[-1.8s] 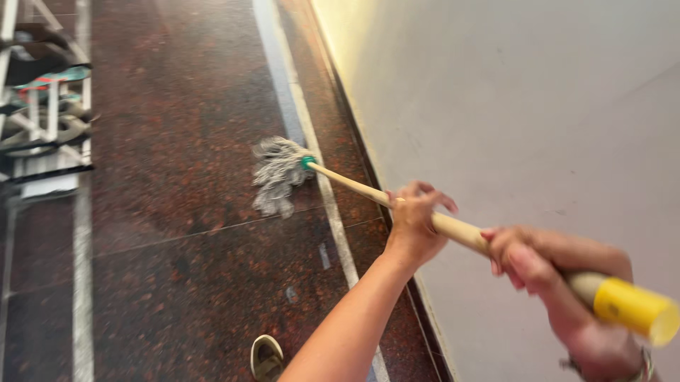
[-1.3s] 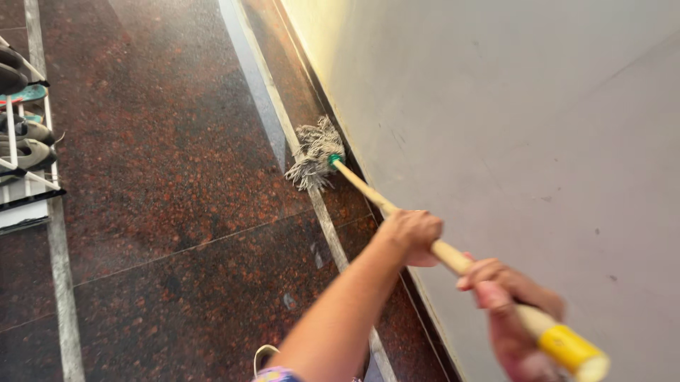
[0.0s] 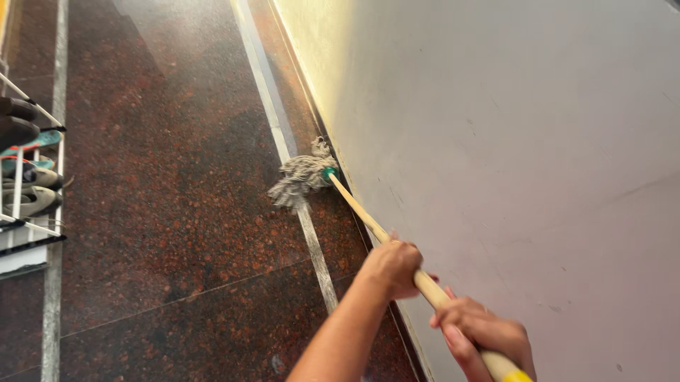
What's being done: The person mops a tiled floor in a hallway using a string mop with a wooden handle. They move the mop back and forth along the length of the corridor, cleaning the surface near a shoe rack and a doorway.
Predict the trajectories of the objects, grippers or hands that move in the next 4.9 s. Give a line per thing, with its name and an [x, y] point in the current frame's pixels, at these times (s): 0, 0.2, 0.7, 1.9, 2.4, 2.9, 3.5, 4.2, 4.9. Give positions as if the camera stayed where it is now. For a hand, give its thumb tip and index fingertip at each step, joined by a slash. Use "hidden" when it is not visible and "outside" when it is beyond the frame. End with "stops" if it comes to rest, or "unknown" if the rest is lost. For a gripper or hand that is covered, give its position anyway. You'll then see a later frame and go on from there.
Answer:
string mop with wooden handle: [376, 228] [371, 233] [267, 227] [367, 244] [313, 231] [240, 189] [185, 194] [374, 198] [298, 222]
left hand: [428, 273]/[405, 273] [420, 289]/[403, 286] [309, 267]/[308, 257] [415, 272]/[423, 261] [351, 272]/[347, 261] [268, 222]/[271, 222] [232, 221]/[236, 208] [415, 254]/[415, 245] [356, 265]/[348, 255]
right hand: [446, 326]/[457, 349] [446, 347]/[458, 368] [310, 314]/[311, 320] [490, 332]/[484, 356] [377, 304]/[375, 315] [234, 268]/[247, 275] [206, 290]/[215, 280] [449, 280]/[447, 291] [398, 284]/[408, 305]

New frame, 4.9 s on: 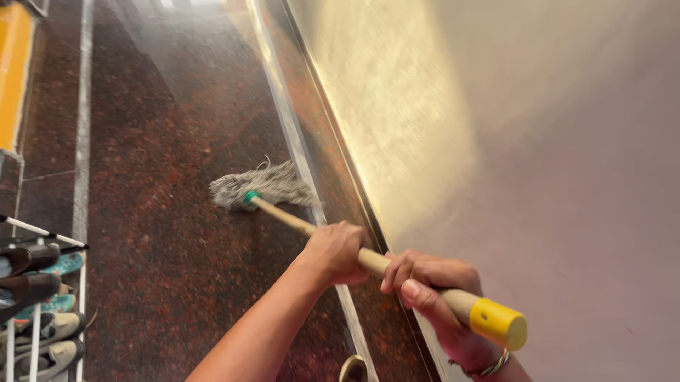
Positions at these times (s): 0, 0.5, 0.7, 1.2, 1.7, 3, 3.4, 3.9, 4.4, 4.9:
string mop with wooden handle: [302, 225] [192, 288] [173, 295] [310, 277] [396, 245] [122, 218] [275, 188] [360, 167] [211, 223] outside
left hand: [363, 264]/[354, 255] [253, 291]/[253, 294] [248, 280]/[248, 279] [378, 285]/[381, 273] [461, 297]/[434, 296] [203, 224]/[200, 210] [340, 222]/[337, 210] [411, 211]/[402, 211] [287, 255]/[280, 253] [77, 329]/[70, 327]
right hand: [404, 285]/[416, 306] outside outside outside [513, 368]/outside [175, 268]/[163, 270] [335, 258]/[309, 252] [410, 213]/[405, 223] [290, 262]/[292, 266] outside

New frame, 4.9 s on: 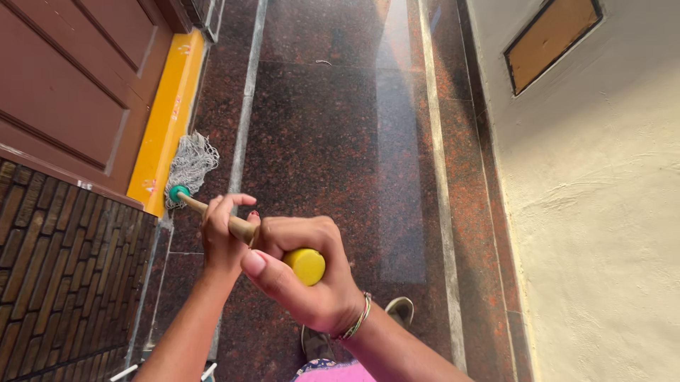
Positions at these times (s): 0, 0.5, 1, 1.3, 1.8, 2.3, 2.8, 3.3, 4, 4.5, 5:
string mop with wooden handle: [201, 208] [424, 193] [533, 153] [436, 151] [186, 172] [240, 179] [446, 155] [459, 157] [209, 177] [268, 127] [421, 149]
left hand: [258, 213]/[254, 210] [475, 234]/[475, 230] [531, 214]/[526, 211] [440, 214]/[434, 207] [226, 200]/[216, 205] [283, 203]/[284, 187] [460, 206]/[447, 203] [467, 216]/[466, 210] [262, 205]/[250, 213] [316, 137]/[321, 144] [450, 202]/[438, 199]
right hand: [257, 260]/[294, 278] outside outside/[666, 284] [598, 261]/[557, 279] [202, 254]/[224, 263] [297, 250]/[323, 254] [505, 249]/[520, 266] [588, 239]/[573, 265] [244, 237]/[267, 248] [342, 168]/[368, 178] [465, 230]/[480, 255]

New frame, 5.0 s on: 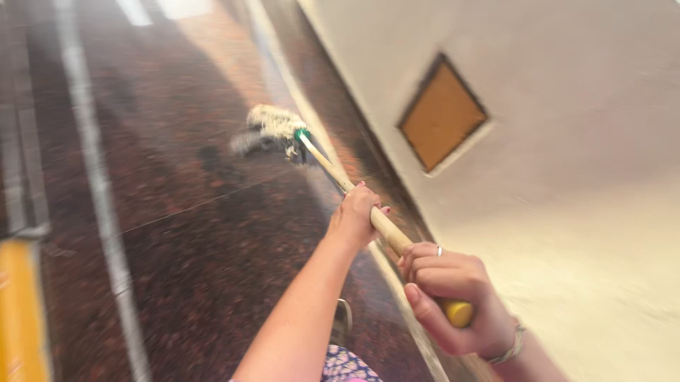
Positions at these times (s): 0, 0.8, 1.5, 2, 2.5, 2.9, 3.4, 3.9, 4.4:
string mop with wooden handle: [340, 178] [243, 203] [63, 230] [266, 173] [342, 157] [231, 157] [7, 175] [68, 155] [261, 123]
left hand: [390, 208]/[378, 208] [287, 248]/[287, 238] [145, 219]/[145, 219] [312, 194]/[314, 185] [358, 214]/[354, 206] [267, 212]/[266, 205] [96, 218]/[81, 216] [152, 171]/[155, 165] [309, 160]/[309, 156]
right hand: [407, 286]/[429, 306] [330, 289]/[343, 305] [93, 324]/[117, 304] [325, 255]/[342, 256] [380, 251]/[380, 262] [269, 232]/[277, 247] [27, 237]/[26, 237] [108, 194]/[131, 187] [314, 186]/[320, 193]

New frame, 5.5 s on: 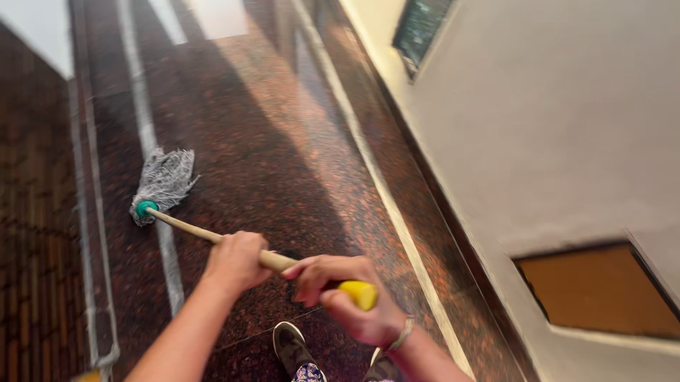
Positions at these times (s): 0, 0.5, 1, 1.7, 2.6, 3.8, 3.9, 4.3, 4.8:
string mop with wooden handle: [208, 236] [112, 215] [300, 178] [402, 158] [105, 143] [383, 82] [367, 80] [234, 67] [87, 63]
left hand: [275, 262]/[264, 258] [193, 210]/[184, 230] [346, 191]/[335, 203] [420, 208]/[418, 200] [187, 165]/[178, 175] [398, 151]/[396, 143] [385, 148]/[384, 142] [278, 137]/[273, 130] [165, 106]/[157, 112]
right hand: [333, 301]/[319, 306] [183, 286]/[202, 277] [395, 257]/[411, 258] [514, 237]/[516, 253] [167, 169]/[177, 172] [448, 129]/[453, 141] [432, 124]/[438, 136] [281, 95]/[293, 100] [111, 71]/[131, 78]

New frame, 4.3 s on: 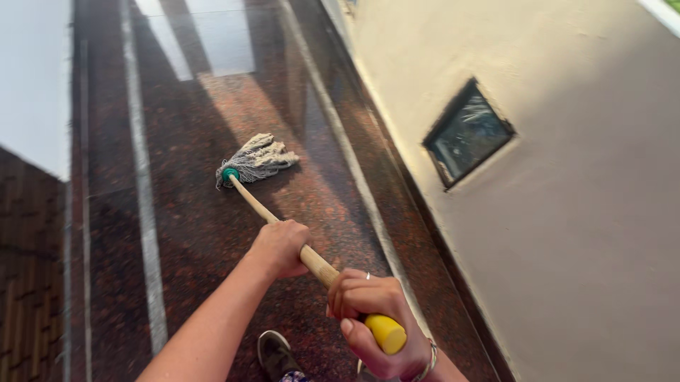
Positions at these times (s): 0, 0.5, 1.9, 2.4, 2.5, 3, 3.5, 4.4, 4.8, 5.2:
string mop with wooden handle: [266, 214] [83, 245] [371, 154] [134, 163] [99, 176] [124, 134] [325, 90] [209, 101] [62, 115] [160, 73]
left hand: [308, 264]/[302, 254] [178, 246]/[169, 254] [403, 204]/[400, 197] [212, 206]/[204, 204] [185, 204]/[177, 207] [196, 156]/[199, 147] [369, 133]/[356, 134] [266, 150]/[258, 145] [131, 144]/[127, 156] [217, 95]/[217, 104]
right hand: [345, 330]/[359, 330] [115, 329]/[142, 323] [471, 232]/[453, 225] [216, 204]/[205, 210] [173, 212]/[162, 216] [177, 142]/[202, 138] [369, 112]/[375, 127] [258, 121]/[269, 133] [105, 160]/[112, 150] [204, 63]/[214, 66]

